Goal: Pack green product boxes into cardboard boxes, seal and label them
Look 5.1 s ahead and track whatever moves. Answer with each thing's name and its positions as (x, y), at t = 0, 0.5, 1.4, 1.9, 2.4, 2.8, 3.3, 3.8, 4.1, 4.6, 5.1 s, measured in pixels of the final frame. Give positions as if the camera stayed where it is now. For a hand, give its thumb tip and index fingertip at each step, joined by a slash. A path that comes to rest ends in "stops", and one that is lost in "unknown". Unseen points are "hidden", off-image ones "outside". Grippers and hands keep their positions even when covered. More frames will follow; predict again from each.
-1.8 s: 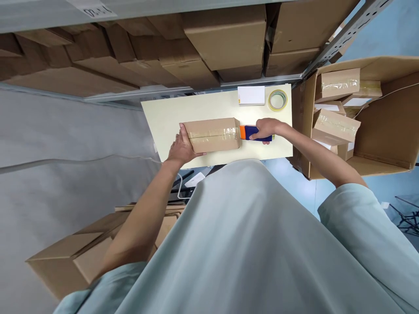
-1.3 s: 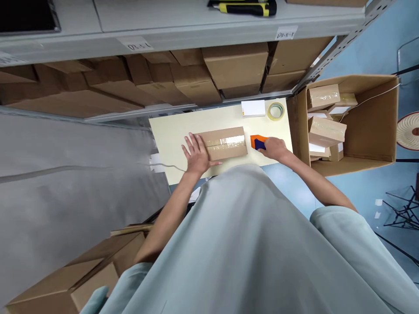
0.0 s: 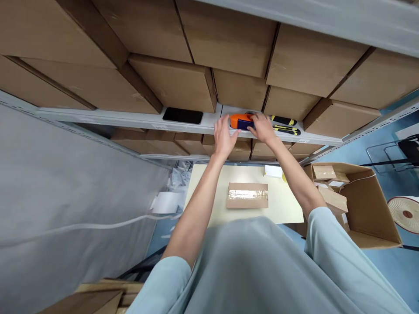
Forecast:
left hand: (238, 130)/(228, 116) (251, 203)/(251, 191) (234, 190)/(231, 185) (247, 189)/(229, 181) (231, 189)/(229, 187) (238, 206)/(232, 199) (234, 186)/(234, 193) (247, 182)/(241, 173) (268, 177)/(270, 170) (265, 175)/(267, 176) (271, 170)/(272, 170)
right hand: (249, 127)/(251, 119) (253, 202)/(249, 192) (266, 191)/(267, 183) (258, 188)/(269, 180) (270, 188)/(271, 184) (263, 203)/(270, 190) (265, 184)/(264, 190) (274, 180)/(272, 180) (271, 175)/(270, 172) (273, 175)/(270, 175) (269, 172)/(270, 170)

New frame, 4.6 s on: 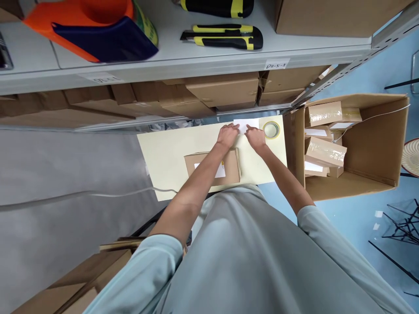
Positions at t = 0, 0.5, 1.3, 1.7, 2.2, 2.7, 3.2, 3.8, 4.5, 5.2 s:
white shipping label: (245, 126) (253, 127) (265, 129) (268, 134) (273, 147) (201, 185) (171, 200) (167, 198) (183, 202) (207, 171)
left hand: (236, 134)/(241, 135) (241, 128)/(245, 126) (251, 136)/(257, 123) (251, 138)/(257, 123) (256, 126)/(254, 119) (176, 184)/(186, 176) (151, 211)/(159, 207) (146, 211)/(153, 209) (183, 201)/(186, 199) (193, 172)/(191, 167)
right hand: (248, 134)/(245, 133) (241, 130)/(243, 127) (276, 129)/(274, 133) (278, 135)/(275, 140) (276, 150)/(273, 149) (219, 194)/(221, 183) (193, 206)/(200, 192) (190, 204)/(199, 190) (182, 203)/(190, 196) (224, 168)/(225, 161)

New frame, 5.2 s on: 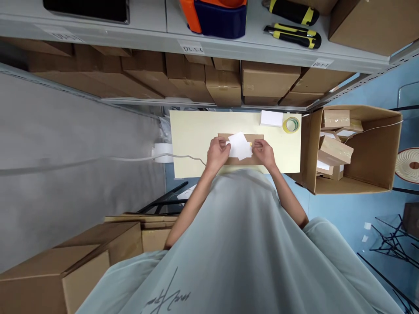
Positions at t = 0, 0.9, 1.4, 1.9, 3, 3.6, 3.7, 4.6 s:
white shipping label: (240, 146) (241, 145) (250, 140) (249, 142) (244, 151) (236, 137) (228, 137) (177, 148)
translucent label backing paper: hidden hidden hidden hidden hidden (200, 140) (184, 139) (52, 133)
left hand: (227, 145)/(225, 141) (235, 140)/(232, 137) (240, 151)/(242, 143) (241, 154)/(239, 154) (240, 154)/(237, 156) (187, 143)/(186, 147) (161, 142)/(163, 148) (118, 131)/(109, 127)
right hand: (253, 146)/(253, 142) (246, 135)/(245, 137) (245, 154)/(240, 148) (244, 155)/(240, 151) (250, 156)/(248, 157) (255, 144)/(256, 145) (247, 142)/(249, 144) (187, 155)/(197, 156)

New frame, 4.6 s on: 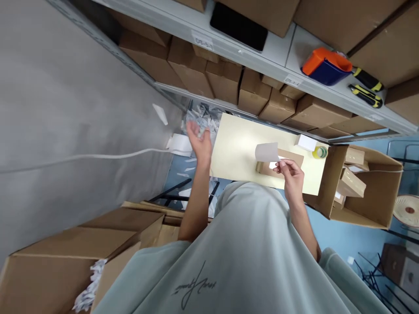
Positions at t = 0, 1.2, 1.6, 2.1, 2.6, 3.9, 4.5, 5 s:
small taped cardboard box: (279, 163) (279, 163) (279, 163) (280, 162) (274, 154) (276, 158) stops
white shipping label: (267, 153) (308, 161) (312, 164) (311, 158) (296, 155) (288, 164) (280, 157) (278, 156)
left hand: (208, 124)/(194, 118) (311, 173)/(297, 174) (314, 175)/(303, 175) (292, 175)/(282, 176) (276, 160)/(270, 160) (284, 163)/(277, 164) (274, 156)/(273, 158) (272, 155)/(272, 158)
right hand: (281, 161)/(279, 162) (315, 170)/(303, 171) (319, 168)/(309, 171) (321, 162)/(318, 163) (304, 158)/(302, 159) (296, 169)/(295, 170) (287, 158)/(288, 162) (285, 158)/(284, 161)

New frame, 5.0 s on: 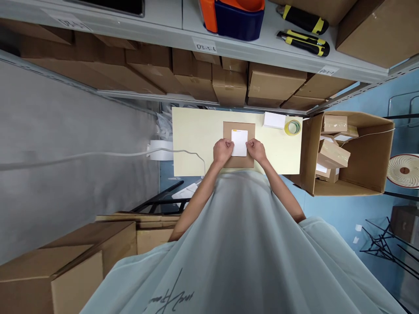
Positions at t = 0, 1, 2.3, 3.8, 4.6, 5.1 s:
small taped cardboard box: (239, 145) (239, 145) (239, 145) (239, 145) (238, 151) (244, 154)
white shipping label: (240, 143) (239, 143) (240, 143) (240, 143) (238, 147) (252, 143)
left hand: (231, 143)/(232, 146) (232, 142)/(232, 146) (237, 145)/(232, 146) (240, 156)/(231, 147) (236, 165)/(228, 154) (246, 172)/(238, 157)
right hand: (247, 143)/(247, 147) (247, 143)/(246, 147) (244, 141)/(248, 144) (239, 152)/(246, 150) unknown

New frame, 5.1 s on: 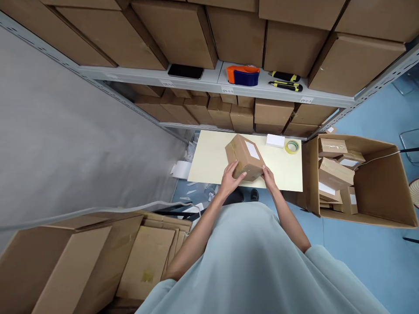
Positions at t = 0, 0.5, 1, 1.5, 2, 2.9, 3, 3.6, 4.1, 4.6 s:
small taped cardboard box: (245, 158) (254, 151) (246, 152) (243, 147) stops
orange and blue tape dispenser: (243, 76) (243, 76) (243, 76) (243, 77) (241, 78) (252, 143) (253, 144) (260, 171) (280, 161) (280, 156)
left hand: (245, 173)/(239, 161) (247, 161)/(248, 155) (228, 153)/(230, 150) (221, 119)/(222, 115) (230, 80)/(222, 68) (231, 136)/(236, 134) (233, 137)/(238, 137) (247, 161)/(248, 165) (242, 148)/(240, 152) (243, 150)/(244, 152)
right hand: (263, 166)/(259, 165) (276, 157)/(269, 160) (259, 159)/(262, 158) (242, 82)/(247, 70) (239, 81)/(244, 80) (252, 150)/(254, 148) (253, 152)/(255, 150) (259, 173)/(267, 175) (278, 159)/(289, 166) (275, 153)/(287, 158)

